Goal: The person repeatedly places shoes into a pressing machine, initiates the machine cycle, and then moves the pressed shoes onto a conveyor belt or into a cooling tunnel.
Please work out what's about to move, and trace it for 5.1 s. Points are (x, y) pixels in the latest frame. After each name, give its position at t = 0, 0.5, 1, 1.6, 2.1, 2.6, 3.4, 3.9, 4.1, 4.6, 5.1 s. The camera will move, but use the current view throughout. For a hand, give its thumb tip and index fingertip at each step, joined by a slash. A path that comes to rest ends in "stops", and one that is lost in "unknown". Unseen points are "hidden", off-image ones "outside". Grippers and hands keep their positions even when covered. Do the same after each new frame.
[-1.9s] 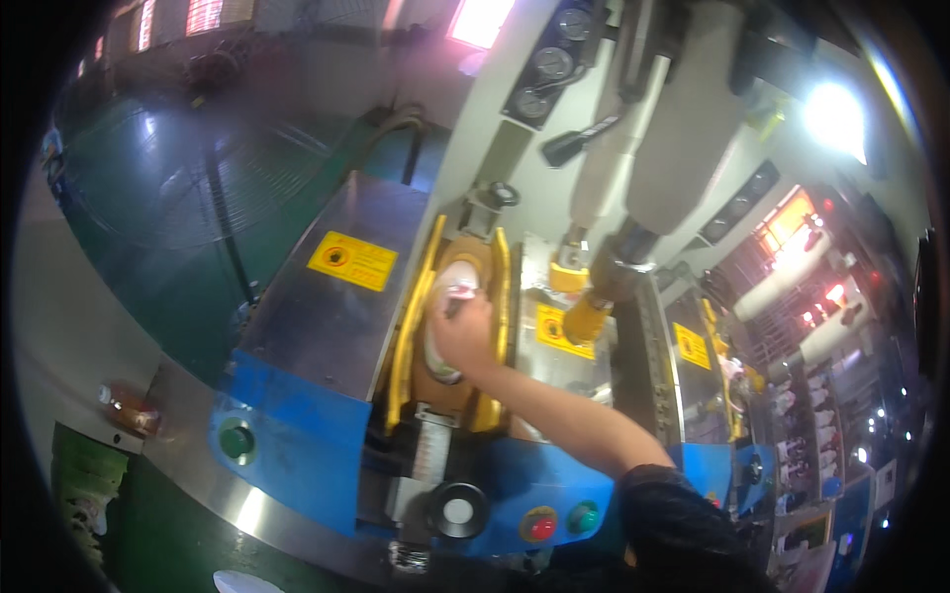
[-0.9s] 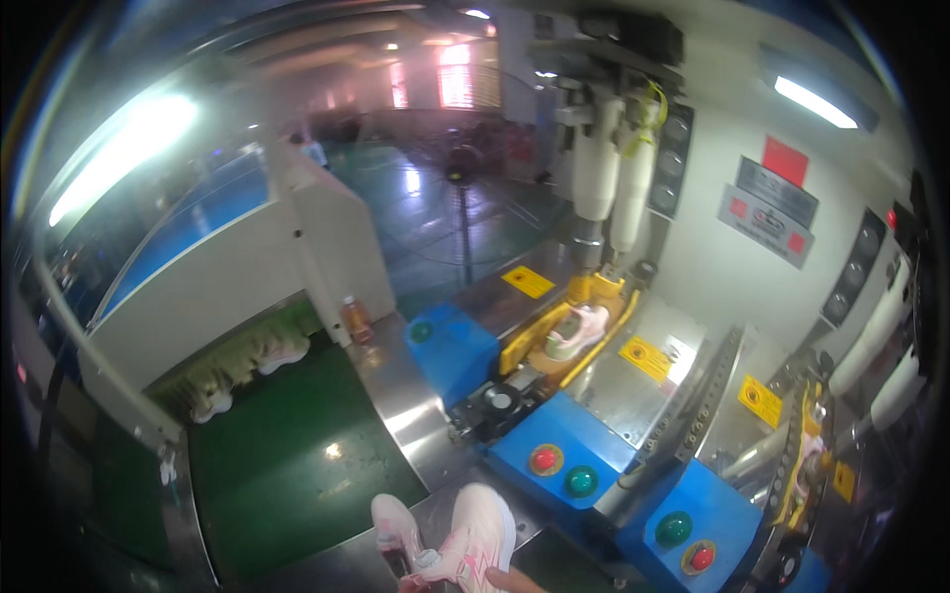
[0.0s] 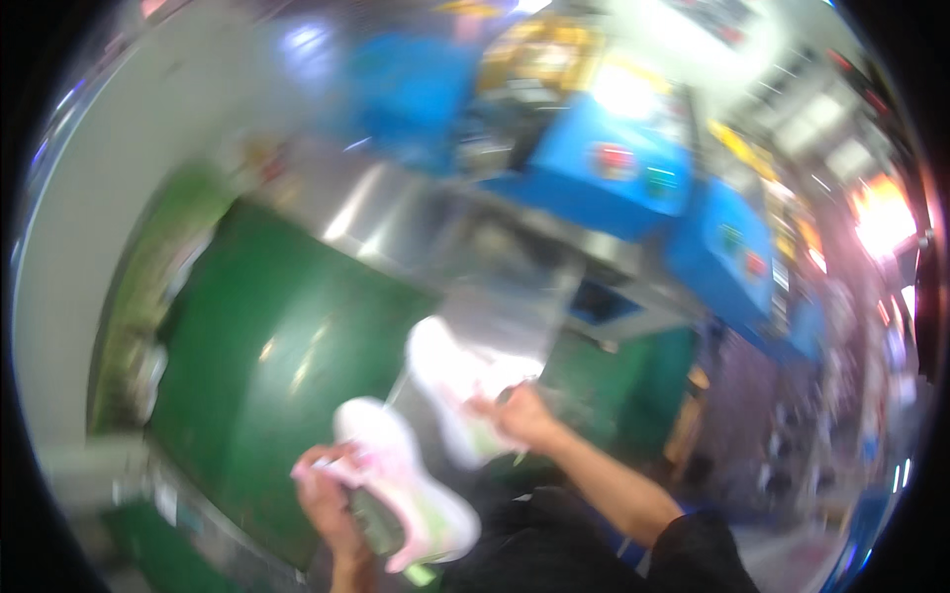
pink and white sneaker: (398, 489) (706, 525) (691, 570) hidden hidden hidden hidden hidden hidden hidden hidden
pink and white sneaker: (463, 393) (681, 538) outside hidden hidden hidden hidden hidden hidden hidden hidden
pink and white sneaker: (138, 453) (138, 453) (138, 453) (138, 453) (138, 453) (274, 451) (616, 301) (738, 317) (732, 310) (711, 206) (683, 190)
pink and white sneaker: (740, 157) (740, 157) (740, 157) (740, 157) (740, 157) (740, 157) (740, 157) (681, 179) (679, 174) (662, 254) (609, 313)
left hand: (315, 472)/(332, 456) (708, 507)/(694, 489) (700, 587)/(711, 574) (314, 436)/(296, 424) (299, 512)/(283, 516) (273, 510)/(256, 511) (567, 331)/(552, 316) (675, 192)/(653, 164) (673, 178)/(658, 156) (595, 376)/(557, 345) (486, 450)/(465, 443)
right hand: (472, 406)/(475, 393) (682, 574)/(679, 564) outside (444, 468)/(443, 452) (167, 409)/(139, 393) (306, 441)/(303, 406) (631, 330)/(602, 315) (736, 363)/(733, 350) (726, 362)/(723, 351) (713, 193)/(701, 192) (676, 193)/(690, 189)

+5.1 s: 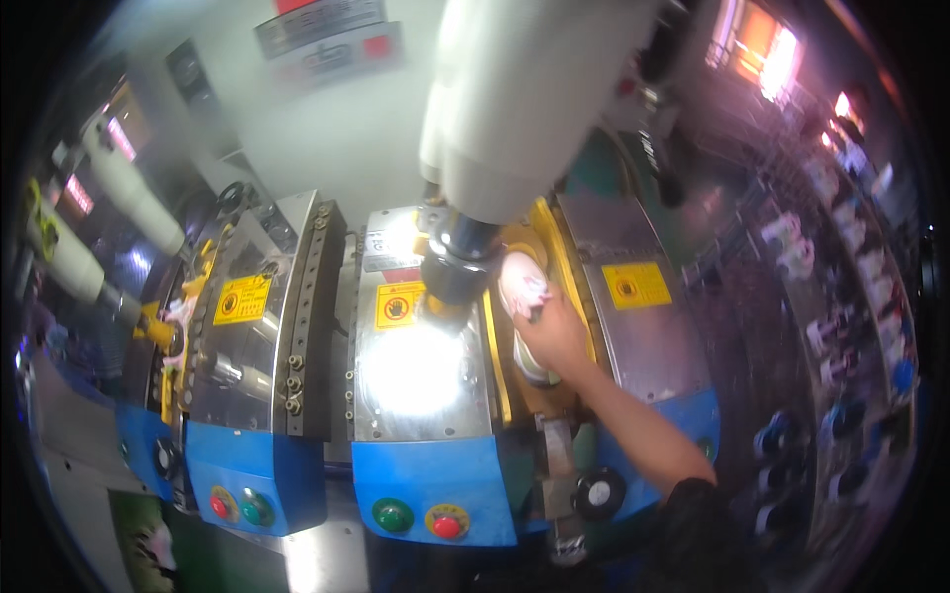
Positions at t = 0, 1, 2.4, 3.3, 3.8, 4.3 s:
pink and white sneaker: (180, 326) (180, 326) (180, 326) (180, 326) (229, 352) (134, 479)
pink and white sneaker: (527, 308) (582, 265) stops
pink and white sneaker: outside outside hidden (350, 566) stops
pink and white sneaker: hidden hidden outside (318, 579) (272, 509) (234, 365)
left hand: outside outside outside (309, 559)/(305, 545) (266, 352)/(251, 331) (202, 541)/(196, 530)
right hand: (522, 312)/(549, 283) outside (244, 589)/(224, 569) outside/(368, 565) (355, 572)/(380, 535) (257, 347)/(272, 340)

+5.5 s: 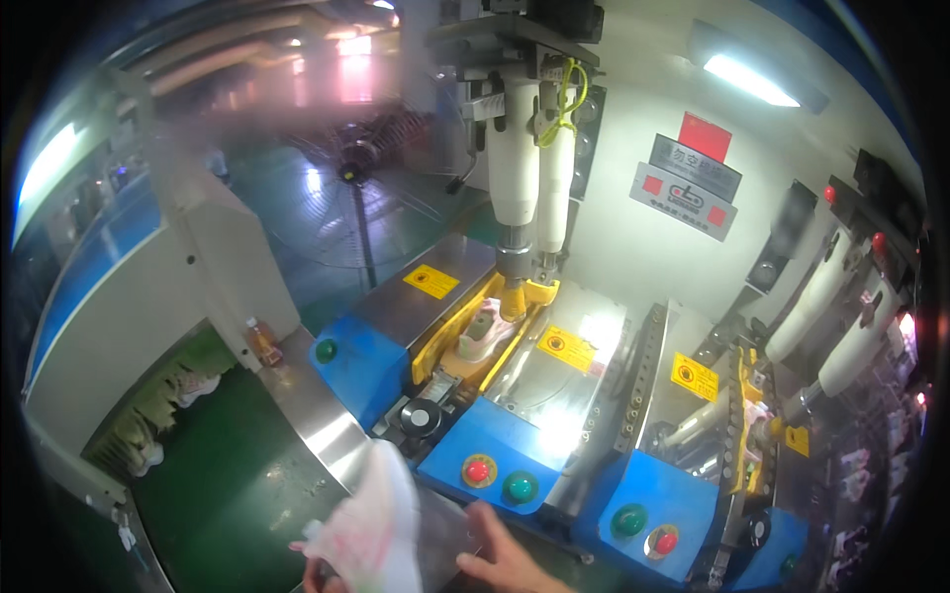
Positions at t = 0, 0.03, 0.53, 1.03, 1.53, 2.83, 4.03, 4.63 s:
pink and white sneaker: (368, 526) (381, 536) outside outside hidden hidden hidden hidden
pink and white sneaker: (377, 543) (377, 543) (377, 543) (417, 579) outside hidden hidden hidden
pink and white sneaker: (145, 457) (145, 457) (145, 457) (145, 457) (145, 457) (145, 457) (299, 552) (658, 587)
left hand: (337, 585)/(331, 557) outside/(339, 573) outside (241, 585)/(258, 586) outside (248, 542)/(242, 535) (241, 569)/(227, 524) outside/(587, 571)
right hand: (460, 556)/(475, 513) (446, 576)/(455, 535) outside outside/(415, 585) unknown

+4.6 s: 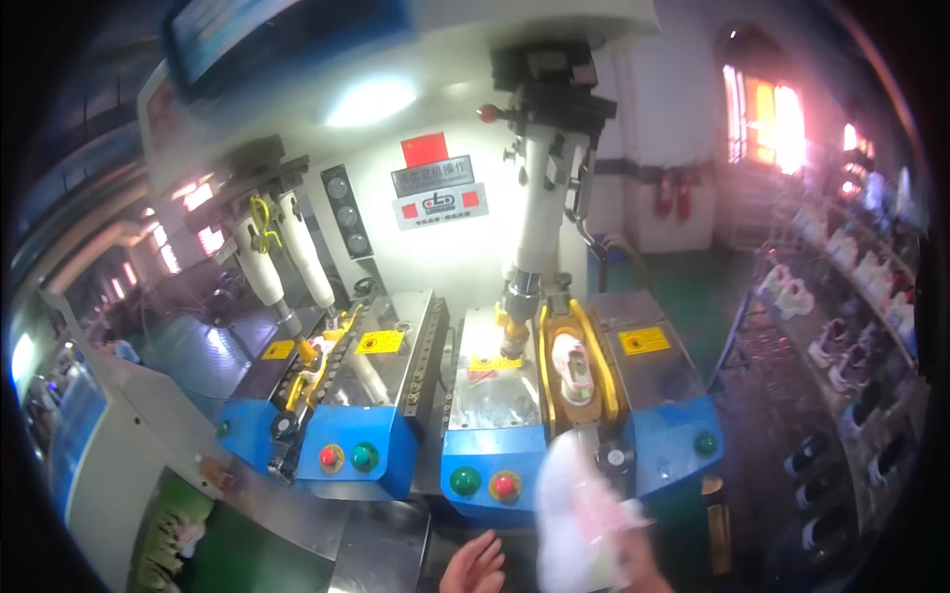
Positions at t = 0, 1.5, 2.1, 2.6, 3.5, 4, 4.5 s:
pink and white sneaker: (573, 368) hidden (434, 577) outside outside stops
pink and white sneaker: (586, 519) (571, 374) (610, 339) stops
pink and white sneaker: (200, 527) (200, 527) (200, 527) (200, 527) (200, 527) outside outside
left hand: (503, 572)/(484, 536) outside outside outside outside outside outside
right hand: (613, 532)/(602, 515) (571, 381)/(589, 367) (450, 477)/(453, 442) outside (223, 583)/(202, 570) outside/(247, 586) outside

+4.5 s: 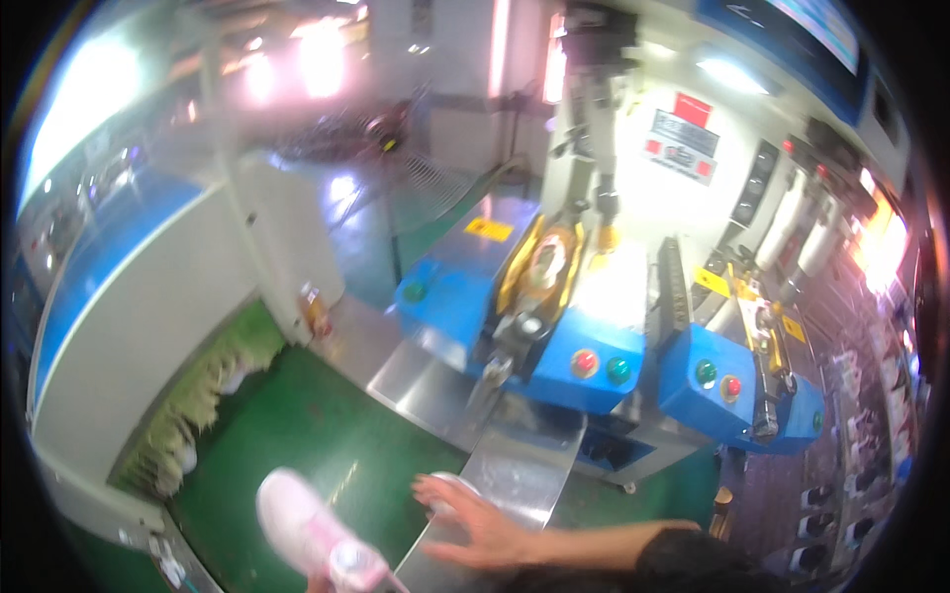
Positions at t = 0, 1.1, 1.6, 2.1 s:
pink and white sneaker: (546, 267) (529, 277) (361, 360) (409, 365)
pink and white sneaker: (319, 537) (584, 401) (547, 292) (536, 276)
left hand: (359, 554)/(388, 535) (521, 279)/(519, 271) (347, 466)/(334, 457) (411, 481)/(388, 467)
right hand: (431, 561)/(411, 516) (601, 447)/(607, 440) (549, 286)/(560, 288) (529, 295)/(540, 285)

